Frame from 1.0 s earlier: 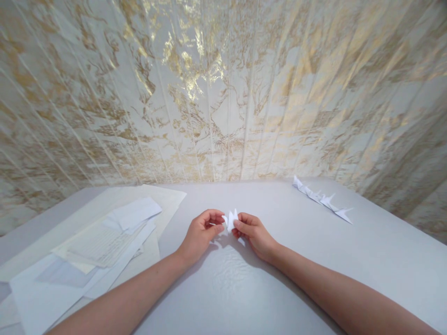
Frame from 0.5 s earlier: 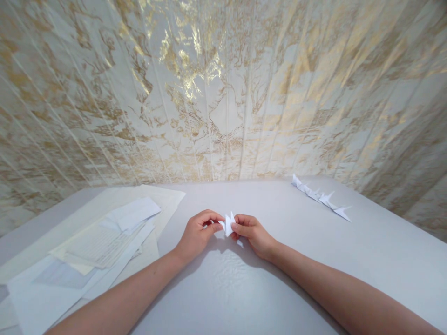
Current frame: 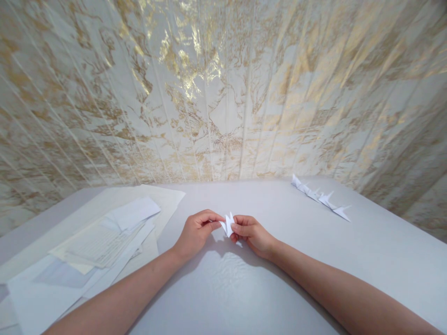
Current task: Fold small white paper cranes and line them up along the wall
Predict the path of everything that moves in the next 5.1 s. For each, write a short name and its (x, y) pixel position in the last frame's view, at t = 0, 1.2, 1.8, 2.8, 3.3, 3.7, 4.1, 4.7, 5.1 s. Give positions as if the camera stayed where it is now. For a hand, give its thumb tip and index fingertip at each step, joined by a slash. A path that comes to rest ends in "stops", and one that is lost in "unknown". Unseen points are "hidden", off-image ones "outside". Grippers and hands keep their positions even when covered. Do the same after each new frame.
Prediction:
left hand: (220, 223)/(224, 223) (218, 229)/(219, 234) (218, 227)/(220, 233) (221, 230)/(223, 233) (223, 228)/(223, 231) (225, 228)/(225, 227) (222, 223)/(223, 228) stops
right hand: (230, 226)/(233, 232) (224, 235)/(229, 238) (224, 233)/(229, 237) (227, 229)/(230, 236) stops

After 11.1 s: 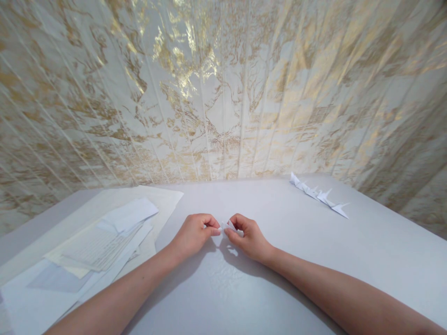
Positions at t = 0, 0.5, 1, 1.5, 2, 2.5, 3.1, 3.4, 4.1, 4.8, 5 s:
left hand: (218, 231)/(218, 235) (219, 232)/(215, 235) (227, 233)/(219, 232) (230, 232)/(220, 232) (230, 231)/(221, 233) (228, 227)/(220, 229) (226, 230)/(220, 231) (226, 230)/(219, 232) (230, 234)/(221, 236) (223, 227)/(223, 230) (223, 228)/(223, 232)

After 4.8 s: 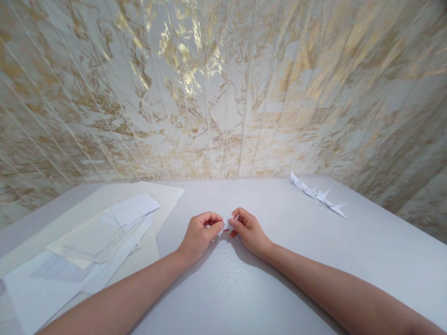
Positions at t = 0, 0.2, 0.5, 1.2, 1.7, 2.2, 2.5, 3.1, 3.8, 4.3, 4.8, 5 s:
right hand: (227, 220)/(232, 222) (226, 222)/(231, 223) (224, 224)/(226, 225) (225, 224)/(225, 229) (226, 225)/(228, 230) (226, 228)/(227, 231) (225, 226)/(227, 231) (225, 225)/(225, 228) (225, 227)/(226, 229) (228, 221)/(231, 224) (223, 229)/(233, 232) (227, 221)/(231, 228)

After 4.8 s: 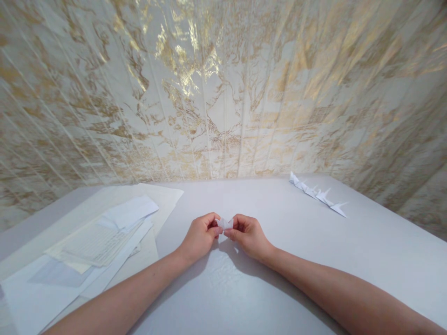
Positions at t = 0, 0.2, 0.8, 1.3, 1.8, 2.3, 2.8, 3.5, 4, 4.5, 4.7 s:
small white paper crane: (225, 224) (222, 223) (224, 225) (227, 231) (227, 235) stops
left hand: (222, 230)/(221, 231) (221, 227)/(220, 229) (224, 227)/(223, 227) (227, 234)/(226, 221) (224, 237)/(226, 228) (222, 233)/(223, 235) (220, 235)/(221, 236) (220, 236)/(222, 234) (221, 235)/(223, 237) stops
right hand: (222, 231)/(232, 233) (226, 223)/(230, 229) (224, 224)/(227, 226) (226, 224)/(232, 225) (229, 231)/(226, 222) (224, 234)/(226, 230) (231, 236)/(230, 237) (235, 236)/(233, 238) (230, 233)/(232, 239) (227, 231)/(230, 229) (224, 238)/(228, 239)

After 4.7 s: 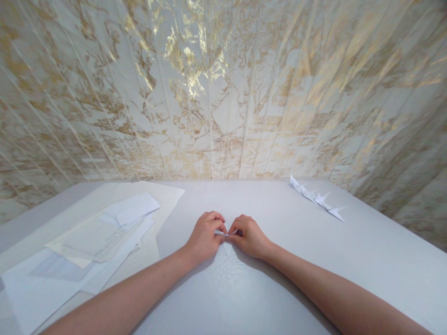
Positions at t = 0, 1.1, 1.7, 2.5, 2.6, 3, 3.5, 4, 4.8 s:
small white paper crane: (224, 236) (225, 239) (225, 240) (224, 239) (223, 239) (227, 240) (228, 236) (226, 236) (246, 225)
left hand: (222, 235)/(226, 237) (225, 238)/(228, 234) (225, 264)/(229, 227) (232, 251)/(229, 226) (232, 251)/(228, 225) (234, 258)/(225, 219) (227, 242)/(225, 224) (222, 238)/(222, 239) (221, 235)/(223, 231)
right hand: (224, 238)/(228, 238) (227, 239)/(228, 241) (226, 241)/(229, 241) (230, 240)/(229, 240) (230, 240)/(228, 240) (228, 250)/(224, 233) (232, 233)/(231, 234) (231, 233)/(230, 233) (255, 218)/(249, 221)

